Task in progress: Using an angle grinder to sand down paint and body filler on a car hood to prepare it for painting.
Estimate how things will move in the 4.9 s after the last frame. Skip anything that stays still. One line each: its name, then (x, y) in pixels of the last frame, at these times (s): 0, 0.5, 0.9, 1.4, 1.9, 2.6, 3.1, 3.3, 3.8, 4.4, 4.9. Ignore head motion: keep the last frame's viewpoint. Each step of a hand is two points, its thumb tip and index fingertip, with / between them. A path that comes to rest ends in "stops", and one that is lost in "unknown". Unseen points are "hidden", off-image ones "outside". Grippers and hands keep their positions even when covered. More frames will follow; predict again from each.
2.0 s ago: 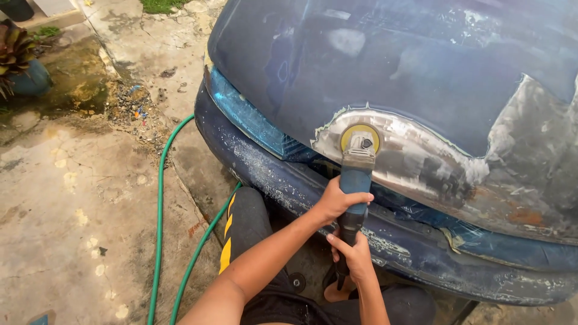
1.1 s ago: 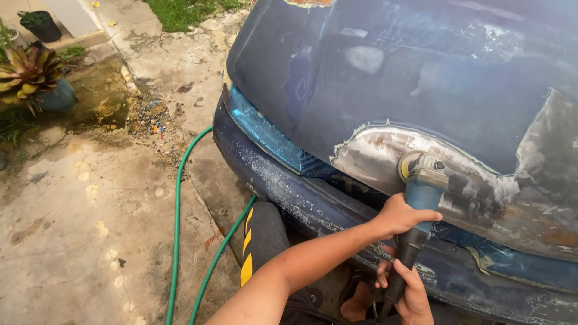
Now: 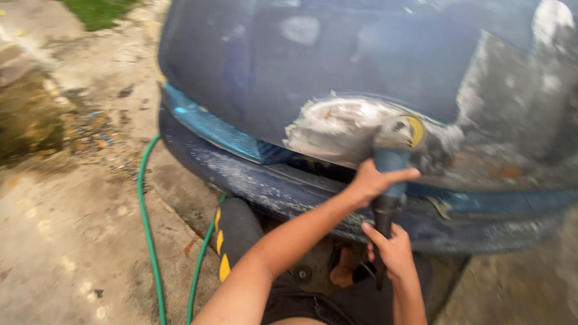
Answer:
blue angle grinder with yellow disc: (392, 167) (381, 166) (348, 151) (355, 154) (335, 153) (325, 153) (322, 156) (321, 159) (348, 164) (307, 188) (272, 187)
left hand: (416, 173)/(405, 171) (402, 179)/(373, 162) (371, 163)/(348, 150) (381, 167)/(355, 155) (357, 165)/(335, 155) (345, 162)/(325, 152) (341, 163)/(320, 156) (341, 167)/(321, 159) (369, 177)/(347, 165) (325, 197)/(317, 185) (289, 196)/(282, 181)
right hand: (363, 225)/(370, 234) (350, 223)/(355, 236) (328, 213)/(334, 223) (332, 217)/(338, 225) (319, 218)/(323, 227) (317, 220)/(322, 227) (315, 224)/(321, 232) (314, 227)/(320, 235) (328, 230)/(334, 239) (309, 250)/(315, 243) (298, 243)/(303, 229)

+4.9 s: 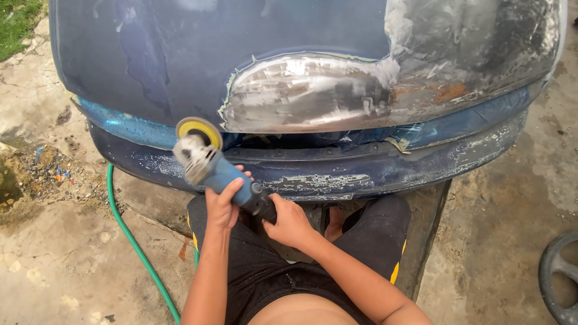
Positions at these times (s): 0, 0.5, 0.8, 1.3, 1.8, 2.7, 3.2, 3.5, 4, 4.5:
blue angle grinder with yellow disc: (222, 175) (268, 140) (271, 132) (276, 129) (283, 129) (273, 133) (282, 127) (276, 128) (295, 125) (294, 123)
left hand: (242, 179)/(232, 166) (288, 146)/(272, 132) (293, 139)/(271, 128) (306, 139)/(279, 125) (309, 141)/(282, 124) (300, 140)/(272, 123) (308, 138)/(281, 121) (302, 135)/(275, 123) (321, 137)/(290, 118) (322, 136)/(294, 119)
right hand: (264, 222)/(267, 206) (276, 190)/(281, 200) (271, 189)/(273, 204) (268, 189)/(272, 202) (270, 190)/(273, 202) (269, 195)/(272, 205) (273, 191)/(275, 202) (270, 190)/(274, 201) (280, 187)/(282, 198) (281, 185)/(285, 196)

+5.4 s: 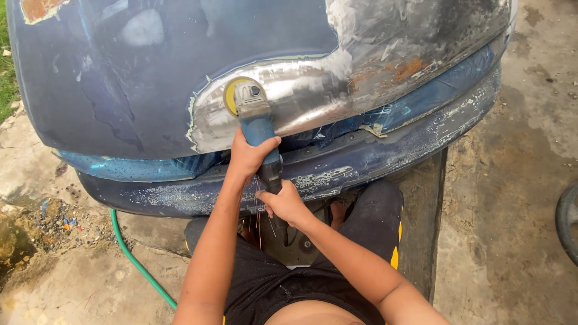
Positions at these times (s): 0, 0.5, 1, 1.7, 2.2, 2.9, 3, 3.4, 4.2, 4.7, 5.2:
blue angle grinder with yellow disc: (258, 132) (255, 131) (255, 144) (250, 133) (256, 139) (260, 144) (265, 142) (266, 143) (310, 92) (314, 106) (246, 125)
left hand: (285, 138)/(256, 127) (282, 134)/(255, 128) (278, 150)/(251, 141) (275, 138)/(247, 130) (280, 145)/(252, 136) (284, 149)/(256, 138) (288, 149)/(258, 138) (290, 152)/(258, 139) (345, 58)/(316, 81) (350, 85)/(318, 111) (272, 112)/(251, 132)
right hand: (258, 194)/(264, 204) (259, 194)/(264, 205) (253, 205)/(259, 219) (256, 195)/(261, 206) (252, 200)/(257, 211) (263, 204)/(270, 215) (263, 202)/(269, 215) (266, 205)/(272, 220) (366, 141)/(359, 124) (333, 151)/(354, 154) (264, 171)/(280, 171)

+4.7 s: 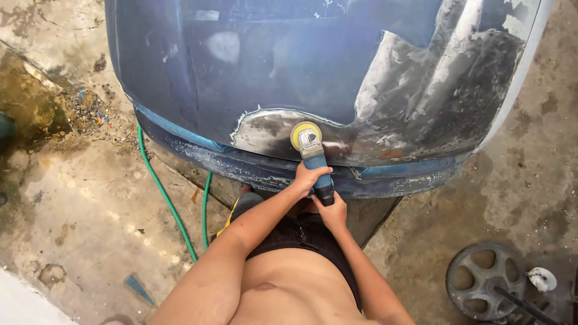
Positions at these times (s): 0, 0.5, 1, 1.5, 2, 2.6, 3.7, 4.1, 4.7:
blue angle grinder with yellow disc: (314, 162) (269, 150) (263, 152) (267, 151) (268, 150) (267, 149) (265, 152) (276, 152) (277, 151)
left hand: (336, 168)/(316, 160) (287, 157)/(271, 150) (277, 162)/(264, 152) (281, 162)/(267, 152) (284, 162)/(268, 151) (285, 160)/(267, 150) (285, 163)/(268, 154) (294, 164)/(277, 154) (294, 164)/(277, 153)
right hand: (312, 195)/(322, 200) (269, 185)/(278, 187) (256, 187)/(264, 189) (260, 187)/(267, 188) (261, 186)/(267, 188) (261, 185)/(267, 186) (263, 188)/(268, 189) (269, 188)/(273, 190) (271, 187)/(274, 189)

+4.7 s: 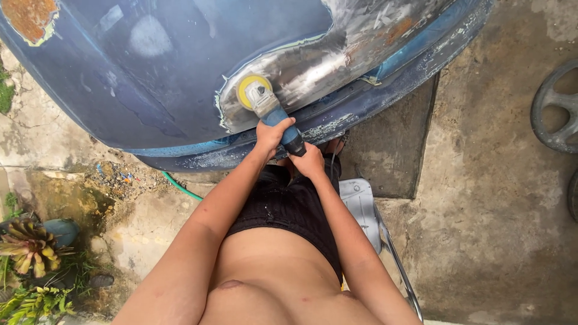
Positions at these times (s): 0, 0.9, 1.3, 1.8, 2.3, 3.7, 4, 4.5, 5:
blue angle grinder with yellow disc: (274, 115) (272, 120) (275, 117) (271, 112) (271, 106) (253, 141) (266, 155) (270, 136) (267, 112)
left hand: (297, 116)/(276, 116) (297, 119)/(275, 120) (300, 117)/(277, 117) (294, 113)/(275, 113) (294, 107)/(275, 108) (263, 125)/(253, 137) (275, 138)/(266, 155) (280, 117)/(270, 137) (282, 100)/(268, 114)
right hand: (290, 153)/(295, 153) (290, 156)/(296, 156) (292, 155)/(296, 157) (291, 150)/(295, 151) (286, 150)/(292, 149) (298, 166)/(304, 163) (312, 167)/(318, 162) (313, 157)/(321, 154) (308, 144)/(313, 144)

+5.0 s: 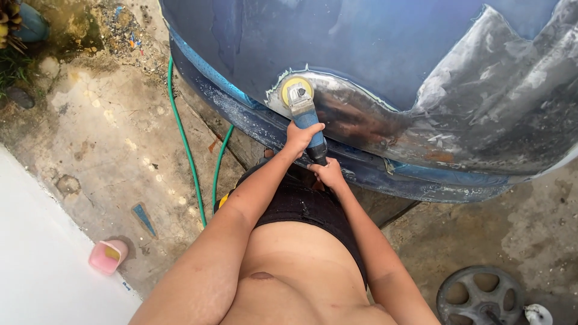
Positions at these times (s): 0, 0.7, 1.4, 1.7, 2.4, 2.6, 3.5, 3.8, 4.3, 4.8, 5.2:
blue angle grinder with yellow disc: (305, 118) (298, 119) (298, 116) (302, 115) (288, 115) (294, 114) (302, 118) (286, 124) (307, 121) (299, 122) (301, 124)
left hand: (327, 123)/(304, 119) (322, 122)/(299, 120) (321, 122)/(298, 119) (326, 121)/(301, 116) (311, 120)/(289, 118) (317, 118)/(294, 116) (326, 122)/(300, 119) (309, 126)/(282, 128) (332, 127)/(305, 123) (324, 124)/(296, 124) (325, 127)/(299, 126)

